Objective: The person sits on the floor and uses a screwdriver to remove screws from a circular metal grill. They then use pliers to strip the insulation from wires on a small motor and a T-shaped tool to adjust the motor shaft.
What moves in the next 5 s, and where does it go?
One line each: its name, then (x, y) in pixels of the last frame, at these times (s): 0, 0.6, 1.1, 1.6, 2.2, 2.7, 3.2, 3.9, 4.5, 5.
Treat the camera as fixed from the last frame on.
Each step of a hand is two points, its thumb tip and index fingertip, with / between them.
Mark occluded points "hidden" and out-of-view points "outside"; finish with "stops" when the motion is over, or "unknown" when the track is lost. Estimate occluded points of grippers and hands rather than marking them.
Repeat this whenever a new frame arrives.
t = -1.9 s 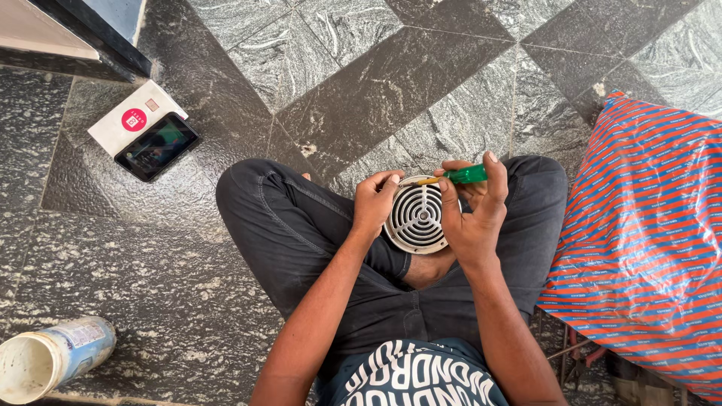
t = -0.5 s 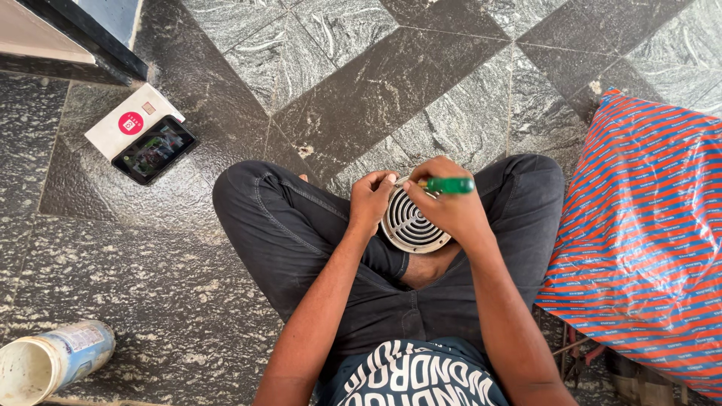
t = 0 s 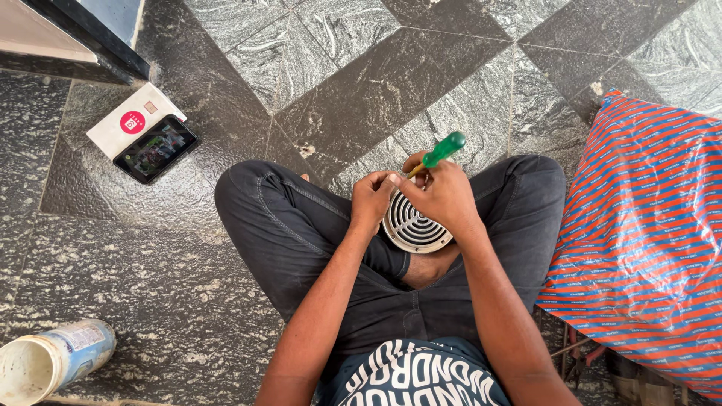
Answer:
green-handled screwdriver: (429, 161) (443, 175) (437, 176) (430, 171) (438, 170) (443, 176) (439, 170) (432, 173) (425, 175) (425, 171)
right hand: (398, 181)/(410, 172) (412, 174)/(417, 176) (414, 175)/(418, 167) (413, 179)/(415, 165) (407, 176)/(411, 175) (415, 175)/(418, 162) (413, 182)/(417, 171) (415, 169)/(451, 127) (424, 173)/(433, 153) (421, 175)/(441, 146)

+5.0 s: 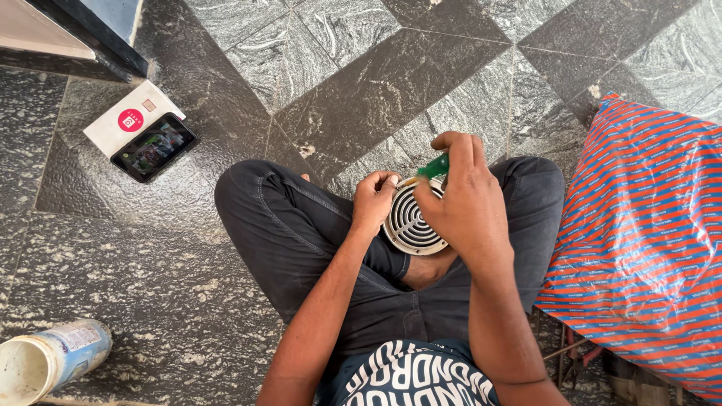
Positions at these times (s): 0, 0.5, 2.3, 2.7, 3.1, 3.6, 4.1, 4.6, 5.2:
green-handled screwdriver: (425, 173) (376, 178) hidden (634, 244) (485, 184) (439, 186) (435, 185) (440, 179) (438, 173)
right hand: (421, 176)/(441, 147) (399, 200)/(396, 152) unknown

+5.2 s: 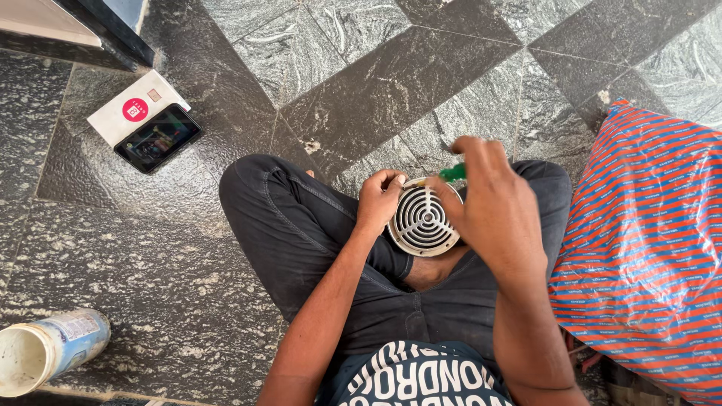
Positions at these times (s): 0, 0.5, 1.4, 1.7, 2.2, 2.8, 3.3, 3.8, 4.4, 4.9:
green-handled screwdriver: (447, 175) (460, 161) (473, 229) (471, 238) (476, 252) (468, 252) (461, 253) (487, 220) (455, 204) (454, 200)
left hand: (403, 178)/(406, 178) (402, 177)/(406, 177) (403, 179)/(399, 175) (398, 179)/(395, 174) (396, 178)/(398, 175) (390, 169)/(394, 176) (391, 171)/(396, 177) (389, 173)/(397, 183) (403, 194)/(406, 184) (406, 195)/(410, 185)
right hand: (439, 177)/(458, 153) (464, 159)/(493, 130) (402, 186)/(411, 186) (403, 190)/(416, 188) (403, 195)/(411, 191) (401, 197)/(412, 190) (400, 194)/(414, 189) (413, 191)/(420, 185) (526, 200)/(494, 210) (515, 193)/(485, 201)

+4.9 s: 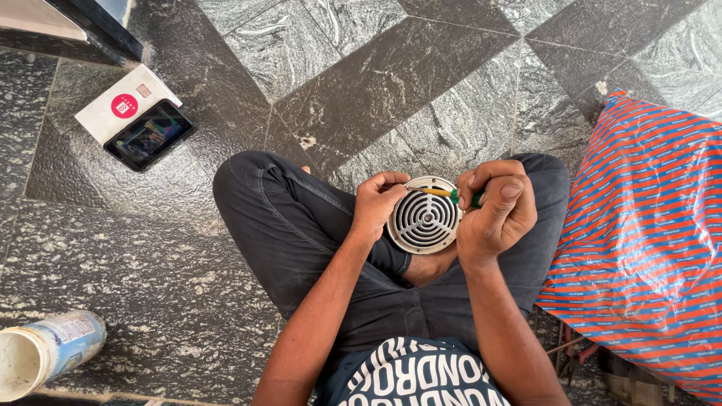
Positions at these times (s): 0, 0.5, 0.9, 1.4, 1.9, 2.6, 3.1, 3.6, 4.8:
left hand: (404, 189)/(407, 179) (403, 188)/(406, 177) (400, 189)/(405, 178) (402, 188)/(406, 177) (402, 187)/(406, 178) (400, 187)/(404, 181) (400, 188)/(400, 184) (398, 186)/(399, 184) (397, 169)/(401, 178)
right hand: (515, 187)/(484, 195) (452, 187)/(479, 169) (455, 209)/(458, 196) (452, 199)/(480, 184) (462, 191)/(483, 179) (460, 197)/(484, 183) (458, 210)/(472, 183) (458, 205)/(459, 184) (445, 198)/(445, 190)

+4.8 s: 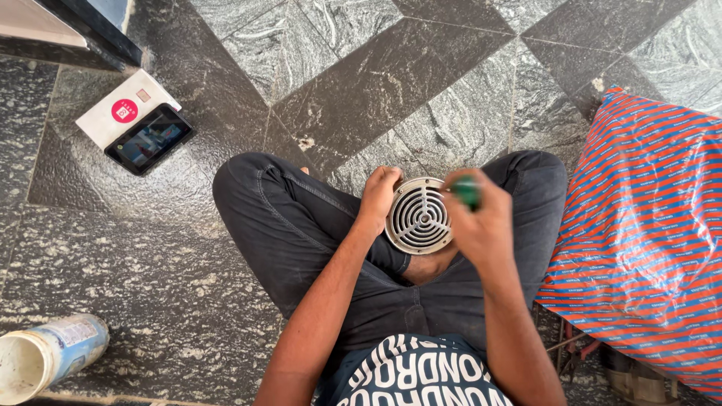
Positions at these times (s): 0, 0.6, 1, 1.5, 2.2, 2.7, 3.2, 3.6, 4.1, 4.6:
green-handled screwdriver: (457, 192) (422, 201) (417, 201) (413, 207) (417, 200) stops
left hand: (396, 168)/(400, 178) (380, 165)/(397, 177) (383, 169)/(398, 176) (367, 169)/(388, 174) (364, 170)/(392, 177) (366, 169)/(394, 174) (368, 166)/(396, 177) stops
right hand: (444, 196)/(444, 188) (395, 197)/(408, 192) (393, 192)/(406, 188) (396, 193)/(400, 192) (393, 194)/(398, 190) (393, 189)/(402, 184) (397, 189)/(399, 192) (395, 188)/(404, 189) (396, 189)/(403, 185) (391, 184)/(403, 185)

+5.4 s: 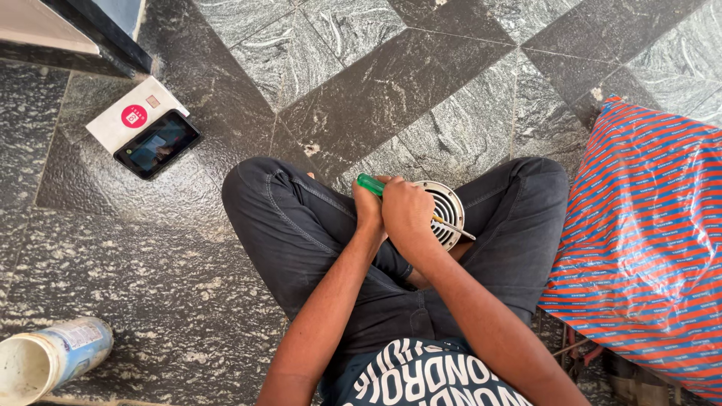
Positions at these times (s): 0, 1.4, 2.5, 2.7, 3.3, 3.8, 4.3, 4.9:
round metal grill: (430, 218) (426, 221) (429, 226) (429, 219) (418, 231) (429, 209) (421, 220) (423, 223)
green-handled screwdriver: (413, 208) (420, 204) (440, 138) (453, 166) (464, 201) (477, 223) (470, 234) (547, 207)
left hand: (361, 175)/(388, 178) (368, 175)/(388, 180) (408, 209)/(405, 200) (413, 188)/(413, 185) (408, 190)/(394, 206) (391, 187)/(398, 188) (392, 176)/(401, 191) (400, 178)/(403, 196)
right hand: (392, 186)/(398, 192) (397, 200)/(406, 195) (418, 141)/(422, 133) (428, 182)/(434, 171) (439, 193)/(445, 204) (472, 195)/(467, 206) (459, 213)/(455, 225) (533, 211)/(626, 191)

